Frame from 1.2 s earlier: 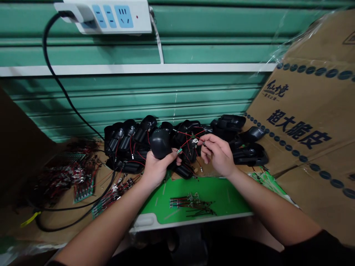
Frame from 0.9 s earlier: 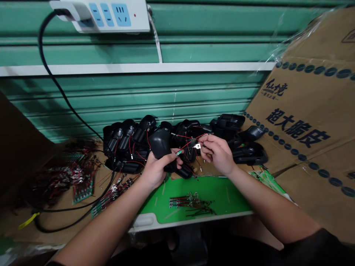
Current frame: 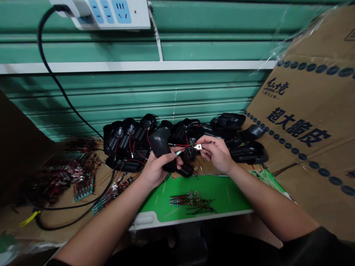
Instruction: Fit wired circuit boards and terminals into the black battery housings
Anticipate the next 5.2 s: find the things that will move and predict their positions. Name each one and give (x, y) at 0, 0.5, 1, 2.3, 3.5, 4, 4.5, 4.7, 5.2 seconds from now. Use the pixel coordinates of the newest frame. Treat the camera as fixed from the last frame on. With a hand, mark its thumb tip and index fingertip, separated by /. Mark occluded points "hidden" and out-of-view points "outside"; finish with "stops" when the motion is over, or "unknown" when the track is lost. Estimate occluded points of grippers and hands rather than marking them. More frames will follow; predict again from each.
black battery housing: (162, 145) (163, 145) (160, 145) (176, 150) (183, 158) stops
small circuit board with red and black wires: (179, 152) (182, 153) (179, 151) (190, 156) (188, 152) (188, 152) (187, 152) (187, 152) (188, 156)
left hand: (177, 156)/(176, 157) (181, 156)/(179, 155) (177, 154)/(176, 153) (186, 157)/(175, 150) (185, 152)/(187, 152) (185, 153)/(187, 152) (185, 153)/(187, 152) (185, 153)/(187, 153) (182, 155)/(185, 153)
right hand: (201, 145)/(197, 147) (200, 147)/(197, 149) (211, 141)/(208, 145) (194, 160)/(187, 155) (189, 154)/(186, 150) (188, 154)/(186, 150) (187, 154)/(186, 151) (187, 154)/(186, 151) (182, 160)/(190, 163)

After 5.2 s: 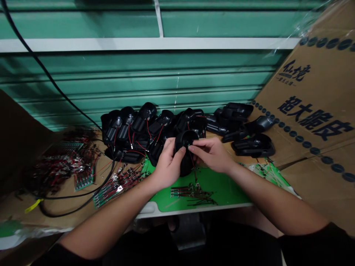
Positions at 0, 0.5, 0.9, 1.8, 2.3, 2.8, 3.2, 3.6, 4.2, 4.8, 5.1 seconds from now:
left hand: (183, 147)/(186, 145) (185, 148)/(188, 147) (183, 143)/(184, 140) (183, 141)/(182, 142) (196, 156)/(188, 145) (192, 154)/(189, 145) (193, 153)/(189, 146) (193, 155)/(189, 146) (193, 152)/(189, 147) (193, 153)/(188, 145) (188, 150)/(184, 141)
right hand: (184, 153)/(191, 156) (183, 150)/(191, 158) (192, 146)/(192, 146) (188, 163)/(190, 161) (189, 148)/(188, 150) (189, 149)/(188, 150) (191, 150)/(189, 151) (190, 149)/(188, 150) (190, 149)/(189, 151) (191, 151)/(187, 151) (188, 148)/(191, 147)

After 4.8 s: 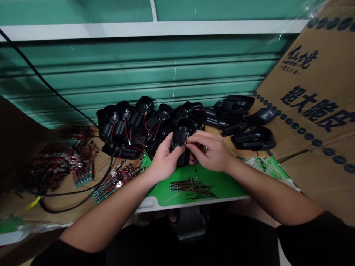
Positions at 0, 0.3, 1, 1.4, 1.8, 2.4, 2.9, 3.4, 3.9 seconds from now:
black battery housing: (183, 142) (180, 141) (182, 142) (182, 143) (182, 144) (182, 145) (181, 143) (184, 145) (189, 134)
small circuit board with red and black wires: (186, 139) (186, 138) (187, 140) (188, 140) (187, 141) (187, 140) (187, 139) (188, 141) (195, 130)
left hand: (191, 147)/(186, 139) (185, 145)/(182, 136) (189, 146)/(185, 136) (189, 146)/(186, 135) (188, 147)/(186, 136) (191, 146)/(186, 138) (180, 141)/(180, 134) (181, 141)/(185, 135) (191, 145)/(184, 133)
right hand: (189, 145)/(185, 146) (186, 142)/(189, 141) (180, 149)/(186, 153) (180, 150)/(186, 155) (180, 151)/(185, 156) (180, 150)/(183, 155) (179, 152)/(184, 154) (179, 150)/(189, 156) (187, 134)/(196, 145)

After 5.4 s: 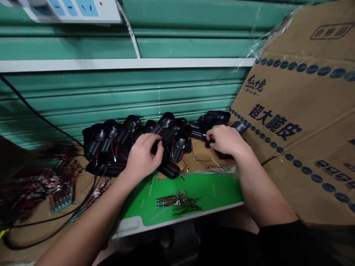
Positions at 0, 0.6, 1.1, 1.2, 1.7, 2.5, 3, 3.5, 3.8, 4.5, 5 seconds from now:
black battery housing: (237, 129) (231, 130) (216, 115) (191, 133) (166, 149) (157, 150) (157, 152) (155, 153) (156, 156) (161, 156) (162, 156)
small circuit board with red and black wires: (204, 161) (204, 161) (204, 161) (204, 161) (204, 161) (197, 154) (176, 154) (174, 155) (175, 161) (176, 159) (176, 151)
left hand: (160, 143)/(161, 140) (171, 164)/(171, 167) (170, 161)/(169, 150) (167, 157)/(161, 141) (177, 162)/(173, 156) (173, 155)/(172, 150) (174, 156)/(173, 154) (171, 156)/(172, 157) (174, 162)/(171, 159) (170, 151)/(171, 155) (172, 157)/(168, 148)
right hand: (213, 144)/(208, 142) (231, 133)/(239, 123) (213, 120)/(220, 109) (199, 139)/(200, 126) (194, 159)/(187, 139) (193, 157)/(195, 153) (181, 145)/(182, 140) (175, 152)/(174, 150) (174, 159)/(177, 161) (174, 166)/(175, 158) (174, 153)/(173, 147)

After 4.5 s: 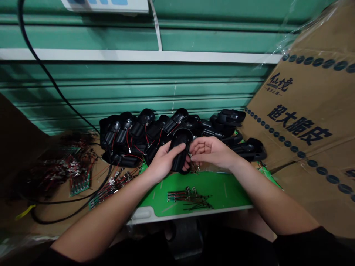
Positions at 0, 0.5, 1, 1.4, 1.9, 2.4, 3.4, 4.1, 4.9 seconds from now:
black battery housing: (180, 149) (181, 149) (184, 150) (185, 151) (187, 152) (188, 154) (183, 150) stops
small circuit board with red and black wires: (190, 154) (191, 146) (190, 145) (190, 145) (192, 150) (194, 152) (188, 147) (184, 143) (185, 148)
left hand: (189, 145)/(185, 150) (189, 151)/(183, 142) (196, 156)/(189, 145) (194, 155)/(189, 144) (192, 157)/(189, 145) (195, 161)/(193, 146) (190, 151)/(186, 143) (184, 145)/(179, 138) (188, 154)/(181, 139)
right hand: (190, 161)/(190, 153) (192, 148)/(189, 142) (190, 145)/(189, 141) (189, 147)/(189, 144) (186, 151)/(192, 151) (186, 153)/(195, 152) (187, 148)/(190, 148) (188, 154)/(192, 155) (184, 170)/(189, 164)

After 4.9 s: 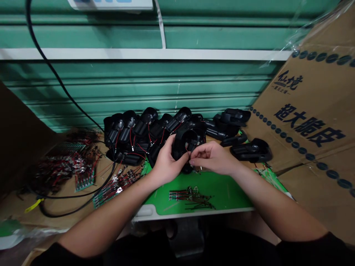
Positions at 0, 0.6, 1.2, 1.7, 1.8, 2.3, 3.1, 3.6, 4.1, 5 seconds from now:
left hand: (190, 153)/(184, 138) (199, 157)/(188, 148) (196, 160)/(187, 147) (192, 155)/(189, 145) (193, 154)/(189, 146) (192, 155)/(188, 145) (187, 156)/(187, 144) (188, 158)/(187, 145) (190, 156)/(188, 144) (190, 154)/(188, 144)
right hand: (187, 170)/(192, 163) (187, 152)/(187, 153) (188, 151)/(187, 152) (191, 150)/(189, 151) (191, 150)/(189, 151) (190, 152)/(188, 152) (190, 154)/(187, 152) (190, 156)/(188, 154) (189, 155)/(188, 155) (184, 156)/(191, 161)

